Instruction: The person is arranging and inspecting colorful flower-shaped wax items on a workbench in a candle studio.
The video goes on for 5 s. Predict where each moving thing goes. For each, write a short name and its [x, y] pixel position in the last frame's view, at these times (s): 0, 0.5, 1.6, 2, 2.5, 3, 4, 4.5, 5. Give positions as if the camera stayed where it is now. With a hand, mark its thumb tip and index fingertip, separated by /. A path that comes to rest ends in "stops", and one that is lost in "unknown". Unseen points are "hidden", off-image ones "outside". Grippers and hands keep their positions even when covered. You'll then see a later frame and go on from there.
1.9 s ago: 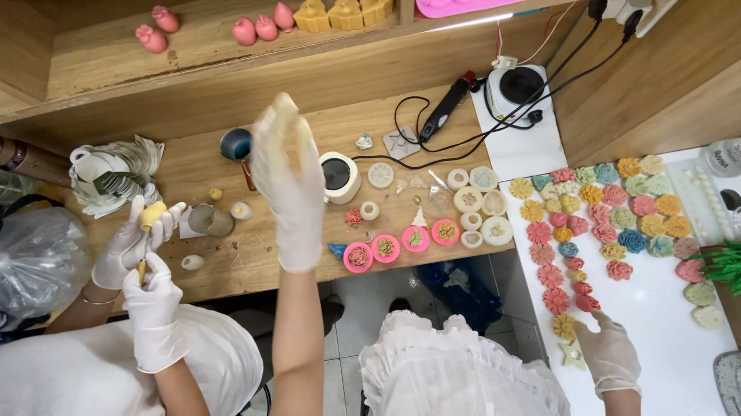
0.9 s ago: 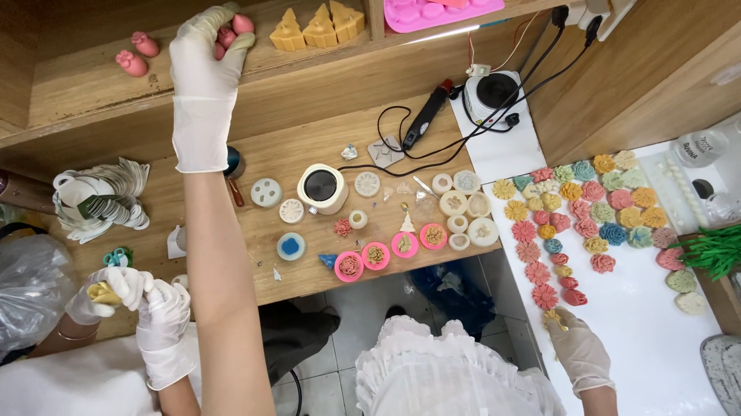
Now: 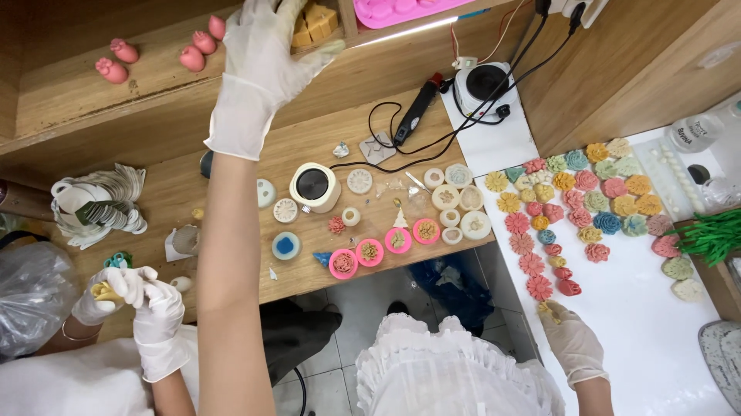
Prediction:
yellow tree-shaped wax piece: [322, 21] [311, 30] [550, 331] [591, 312] [585, 303] [587, 304] [580, 301] stops
yellow tree-shaped wax piece: [301, 34] [295, 40] [546, 317] [508, 300] [505, 307] [508, 311] [558, 347] [520, 375] [475, 403]
yellow tree-shaped wax piece: hidden hidden [534, 321] [510, 315] [507, 319] [510, 324] [562, 365] [522, 393] outside
left hand: [333, 45]/outside [334, 48]/[317, 27] [550, 345]/[554, 303] [515, 275]/[521, 294] [508, 281]/[515, 300] [512, 284]/[518, 303] [551, 327]/[561, 337] [518, 349]/[529, 359] [468, 385]/[486, 387]
right hand: [543, 312]/[550, 304] [555, 327]/[560, 321] [552, 326]/[539, 316] [593, 313]/[587, 309] [589, 303]/[587, 305] [591, 303]/[590, 307] [614, 346]/[614, 331] [595, 328]/[612, 306] [587, 377]/[588, 364]

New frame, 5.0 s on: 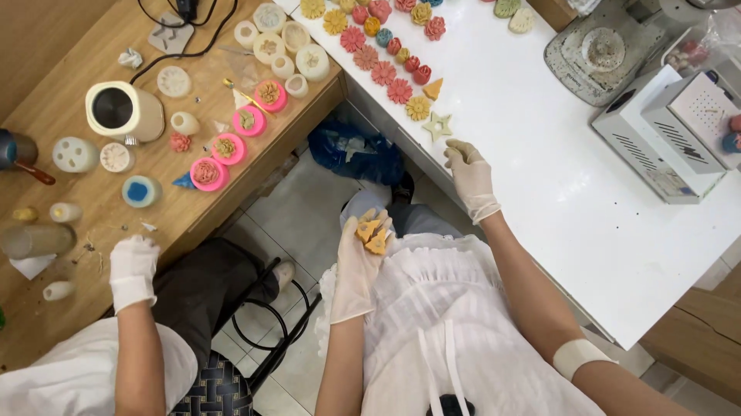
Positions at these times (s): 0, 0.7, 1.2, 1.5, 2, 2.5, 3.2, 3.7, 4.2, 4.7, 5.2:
yellow tree-shaped wax piece: [368, 230] [378, 216] [389, 211] [424, 175] [486, 135] [480, 128] [493, 142] stops
yellow tree-shaped wax piece: [377, 242] [387, 226] [402, 222] [435, 183] [492, 145] [483, 138] [494, 158] stops
green tree-shaped wax piece: outside outside outside outside outside outside [329, 4] [330, 15] [331, 12] outside [416, 75]
left hand: [352, 220]/[374, 213] [364, 210]/[389, 202] [357, 204]/[386, 198] [354, 200]/[375, 190] [374, 183]/[392, 183] [349, 42]/[342, 35] [332, 23]/outside [337, 31]/[325, 5] [335, 27]/[323, 8] outside [415, 82]/[411, 51]
right hand: [451, 153]/[451, 142] [376, 258]/[380, 205] [369, 233]/[375, 201] [401, 182]/[412, 165] [473, 127]/[489, 112] [486, 121]/[507, 101] [423, 86]/[438, 70] [410, 80]/[427, 66] [410, 84]/[425, 68] [414, 74]/[427, 59] [425, 69]/[421, 73]

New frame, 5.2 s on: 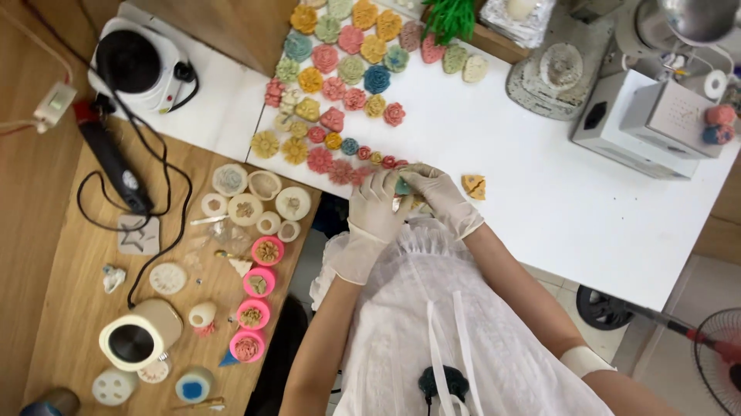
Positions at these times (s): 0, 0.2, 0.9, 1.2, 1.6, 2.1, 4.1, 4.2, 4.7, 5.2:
green tree-shaped wax piece: [403, 186] [422, 191] [472, 156] stops
red tulip-shaped wax flower: [402, 165] [402, 165] [402, 165] [402, 165] [402, 165] [402, 165] [269, 118] stops
left hand: [407, 196]/[391, 170] [430, 208]/[414, 177] [432, 224]/[421, 210] [423, 234]/[410, 219] [398, 247]/[382, 233] [362, 259]/[344, 245] [313, 267]/[301, 258] [314, 267]/[300, 258] [319, 268]/[305, 256] [361, 266]/[353, 249]
right hand: [407, 171]/[400, 169] [436, 177]/[430, 174] [495, 147]/[494, 140] [491, 146]/[490, 140] [479, 149]/[483, 139] [399, 184]/[407, 153] [265, 127]/[268, 108] [268, 125]/[273, 105] [280, 116]/[284, 113] [443, 161]/[441, 155]

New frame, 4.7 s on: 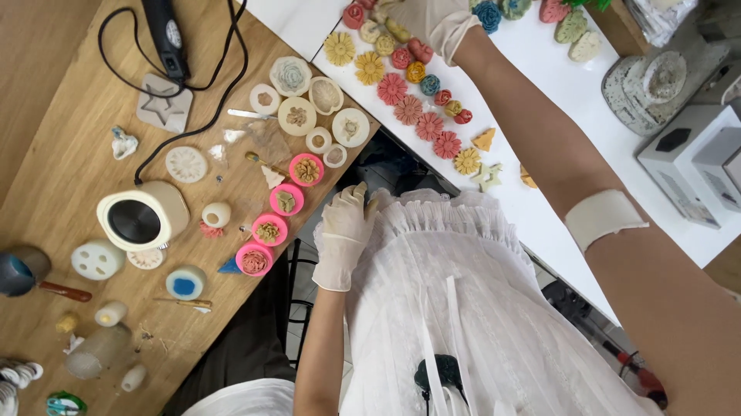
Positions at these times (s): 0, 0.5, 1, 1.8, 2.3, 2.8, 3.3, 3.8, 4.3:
yellow tree-shaped wax piece: [484, 140] [484, 140] [484, 140] [484, 140] [484, 140] [484, 139] [478, 133] [485, 135] [486, 77]
yellow tree-shaped wax piece: [524, 173] [524, 173] [540, 174] hidden hidden [543, 168] stops
left hand: [374, 202]/[361, 186] [413, 213]/[408, 193] [495, 218]/[491, 198] [535, 213]/[528, 193] [522, 211]/[511, 192] [460, 225]/[448, 208] [444, 216]/[432, 200] stops
right hand: [389, 14]/[389, 13] [545, 130]/[540, 124] [581, 195]/[578, 186] [563, 143]/[580, 122] [554, 151]/[570, 122] [508, 156]/[506, 133] [492, 145]/[495, 128] [494, 150]/[498, 130] [497, 91]/[501, 68]

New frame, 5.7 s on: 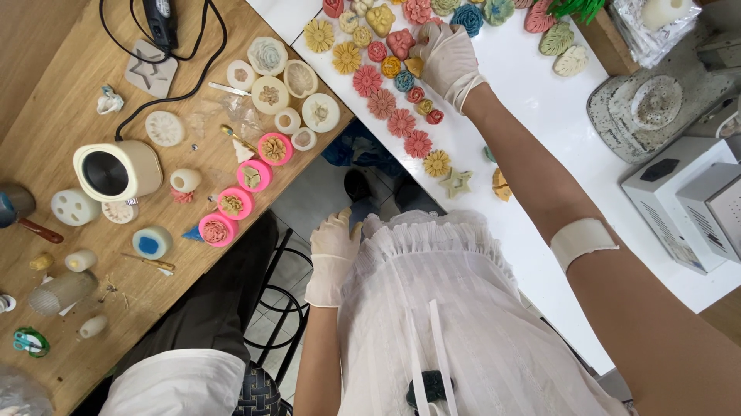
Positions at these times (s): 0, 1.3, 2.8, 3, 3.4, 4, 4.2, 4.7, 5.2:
yellow tree-shaped wax piece: [500, 179] [500, 179] [500, 179] [500, 179] [500, 179] [499, 173] [508, 156] [476, 137] [456, 113]
green tree-shaped wax piece: [489, 154] [451, 110] [430, 83] stops
right hand: [419, 62]/[415, 53] [448, 95]/[462, 97] [434, 94]/[435, 72] [436, 94]/[440, 69] [519, 168]/[532, 149] [492, 177]/[510, 169] [516, 156]/[510, 147] [467, 142]/[482, 132] [453, 126]/[462, 112]

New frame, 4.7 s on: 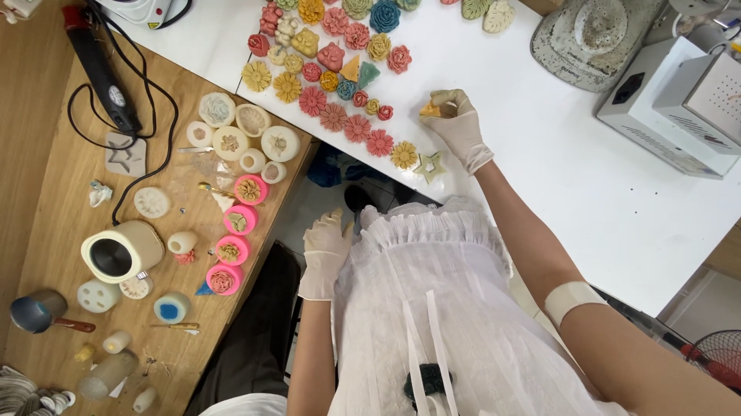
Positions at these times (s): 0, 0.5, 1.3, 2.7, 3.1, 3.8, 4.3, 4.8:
yellow tree-shaped wax piece: [431, 110] [407, 94] [385, 78] [376, 81] stops
yellow tree-shaped wax piece: [483, 152] [483, 152] hidden [469, 159] [457, 142] [429, 107] [438, 107] [448, 103]
right hand: [423, 117]/[435, 103] [407, 106]/[412, 90] [394, 79]/[387, 73] [462, 167]/[467, 145] [450, 150]/[460, 118] [424, 121]/[428, 92] [432, 112]/[433, 102] [445, 108]/[441, 88]

